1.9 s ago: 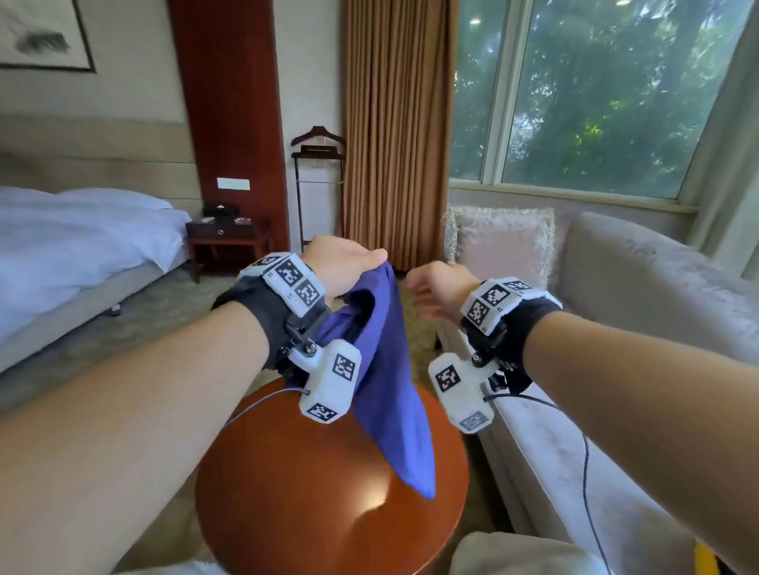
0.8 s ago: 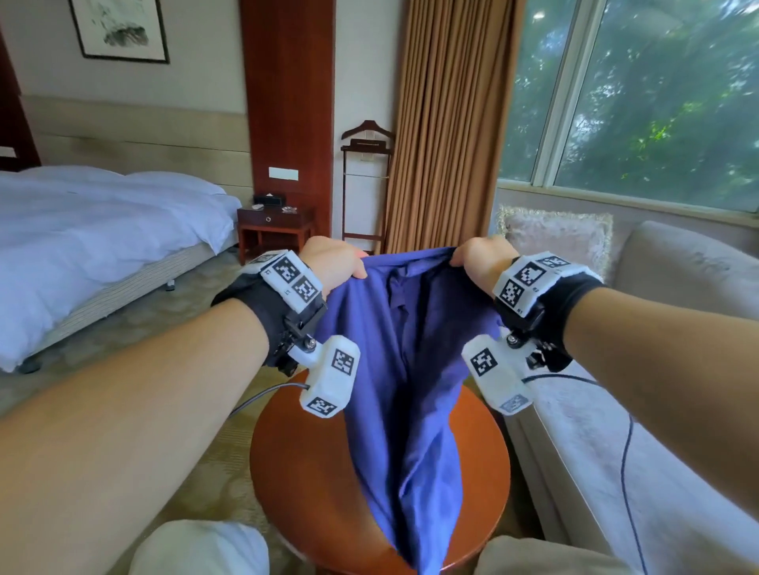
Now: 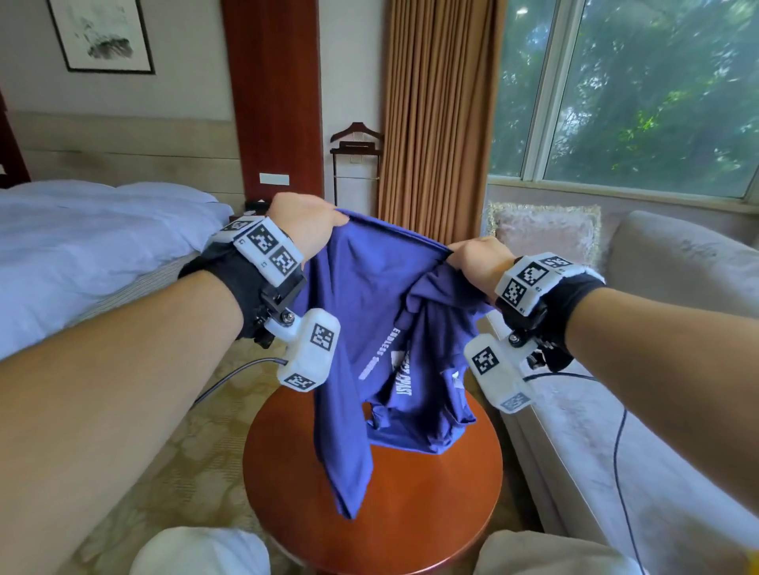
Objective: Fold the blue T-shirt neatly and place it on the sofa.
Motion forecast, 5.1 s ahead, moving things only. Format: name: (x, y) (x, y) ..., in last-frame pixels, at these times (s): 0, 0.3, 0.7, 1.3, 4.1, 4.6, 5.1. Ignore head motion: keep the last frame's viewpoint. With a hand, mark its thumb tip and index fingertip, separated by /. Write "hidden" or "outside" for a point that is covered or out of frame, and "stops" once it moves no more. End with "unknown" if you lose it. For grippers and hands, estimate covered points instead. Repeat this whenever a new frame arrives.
blue printed T-shirt: (385, 338) (408, 399) (397, 404) (413, 389) hidden (363, 480) (381, 482)
left hand: (342, 213)/(340, 210) (412, 315)/(421, 290) (404, 240)/(398, 244) (416, 315)/(408, 285) unknown
right hand: (450, 259)/(440, 265) (418, 276)/(395, 269) (403, 329)/(410, 331) (431, 287)/(432, 287) unknown

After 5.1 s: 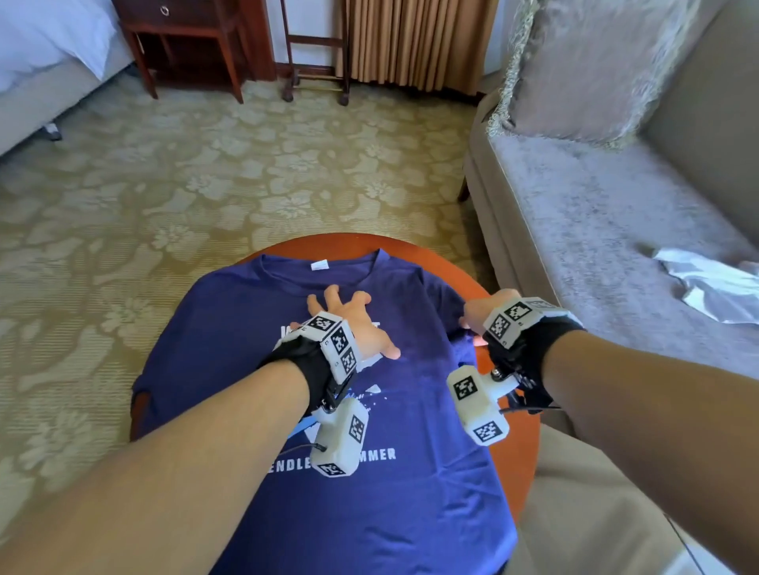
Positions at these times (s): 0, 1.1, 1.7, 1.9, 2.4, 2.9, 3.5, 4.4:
blue printed T-shirt: (362, 409) (353, 394) (350, 385) (350, 385) (349, 392) (329, 371) (332, 372) (342, 403)
left hand: (396, 354)/(368, 299) (327, 309)/(285, 260) (299, 302)/(275, 247) (312, 304)/(309, 249) (478, 323)/(471, 304) (515, 334)/(506, 314) (474, 314)/(467, 290) (447, 302)/(436, 282)
right hand: (453, 327)/(457, 322) (388, 298)/(414, 262) (361, 291)/(408, 251) (386, 286)/(430, 256) (501, 319)/(490, 326) (514, 291)/(520, 283) (447, 265)/(453, 242) (460, 349)/(473, 322)

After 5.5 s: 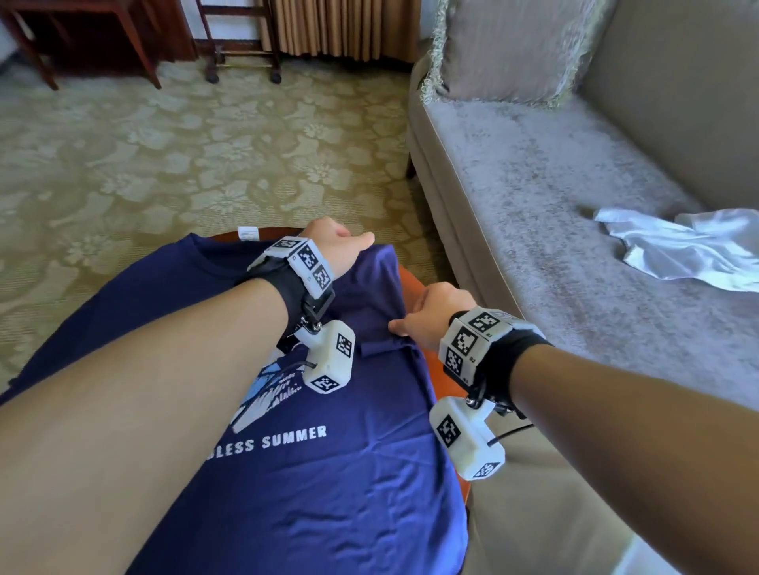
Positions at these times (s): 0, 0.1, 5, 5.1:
blue printed T-shirt: (285, 415) (268, 413) (263, 507) (275, 498)
left hand: (371, 235)/(355, 243) (335, 246)/(319, 254) (22, 503)/(32, 447) (64, 539)/(54, 491)
right hand: (391, 325)/(417, 316) (398, 311)/(422, 294) (419, 405)/(438, 369) (416, 453)/(438, 409)

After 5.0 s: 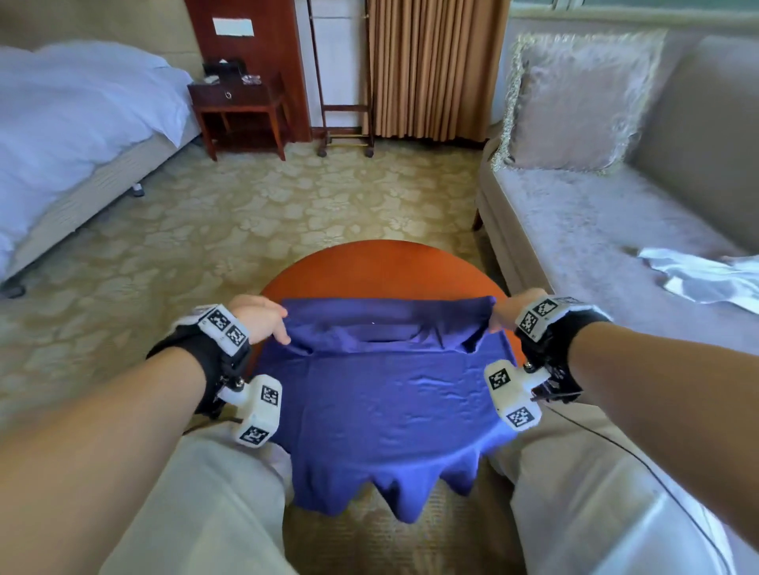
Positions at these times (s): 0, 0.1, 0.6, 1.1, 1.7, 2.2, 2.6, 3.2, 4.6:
blue printed T-shirt: (385, 391) (391, 393) (388, 393) (389, 400) (387, 394) (385, 395) (380, 386) (382, 378) (372, 370)
left hand: (287, 339)/(287, 318) (300, 363)/(289, 347) (349, 372)/(345, 356) (345, 403)/(346, 395) (305, 308)/(262, 308) (291, 297)/(272, 308) (292, 279)/(278, 285) (365, 356)/(330, 308) (281, 386)/(273, 390)
right hand: (492, 324)/(504, 314) (489, 353)/(503, 340) (443, 377)/(449, 352) (456, 396)/(461, 394) (479, 306)/(513, 313) (490, 306)/(496, 310) (454, 280)/(478, 275) (390, 357)/(422, 308) (462, 376)/(494, 395)

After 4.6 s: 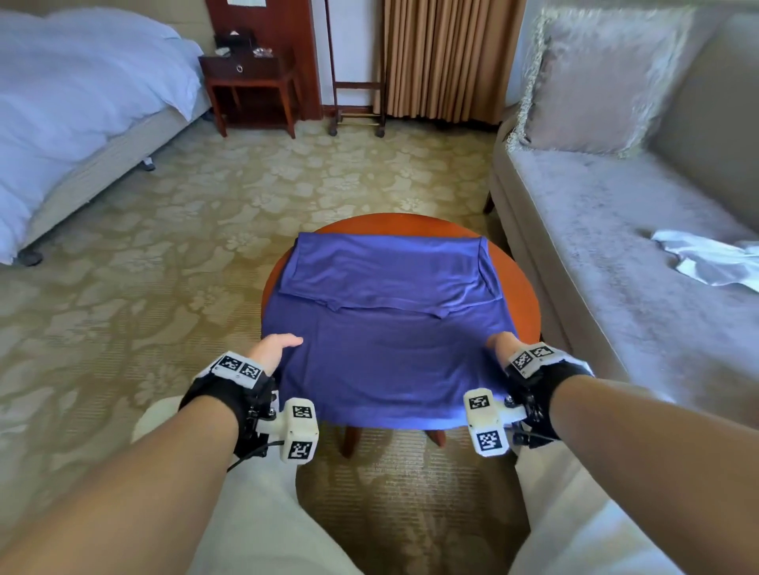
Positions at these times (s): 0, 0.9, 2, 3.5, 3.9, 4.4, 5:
blue printed T-shirt: (389, 332) (392, 306) (389, 279) (387, 276) (378, 280) (378, 285) (380, 304)
left hand: (304, 342)/(294, 347) (240, 306)/(235, 316) (286, 222)/(286, 228) (395, 300)/(359, 251) (392, 312)/(353, 278) (339, 296)/(322, 279) (347, 330)/(305, 322)
right hand: (476, 340)/(505, 361) (540, 327)/(546, 346) (496, 246)/(506, 263) (399, 306)/(439, 261) (419, 300)/(444, 245) (399, 302)/(439, 265) (379, 340)/(410, 279)

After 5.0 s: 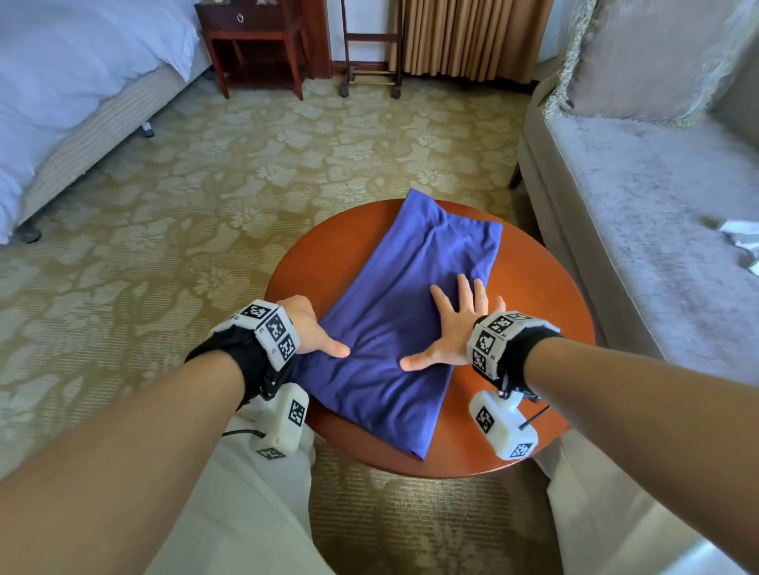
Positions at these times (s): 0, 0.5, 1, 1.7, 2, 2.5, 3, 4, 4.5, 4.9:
blue printed T-shirt: (401, 320) (424, 339) (436, 356) (437, 362) (441, 340) (431, 302) (421, 286) (424, 279) (423, 287) (430, 302)
left hand: (362, 356)/(313, 337) (382, 402)/(349, 399) (378, 389)/(352, 368) (367, 366)/(375, 335) (380, 323)/(376, 306) (388, 247)/(367, 260) (379, 232)/(365, 247) (396, 301)/(364, 280) (387, 328)/(365, 297) (362, 304)/(356, 313)
right hand: (400, 366)/(437, 286) (464, 383)/(500, 361) (494, 414)/(508, 428) (544, 389)/(512, 345) (522, 357)/(523, 333) (500, 255)/(506, 270) (476, 234)/(479, 244) (471, 284)/(511, 276) (476, 316)/(487, 332) (490, 328)/(514, 323)

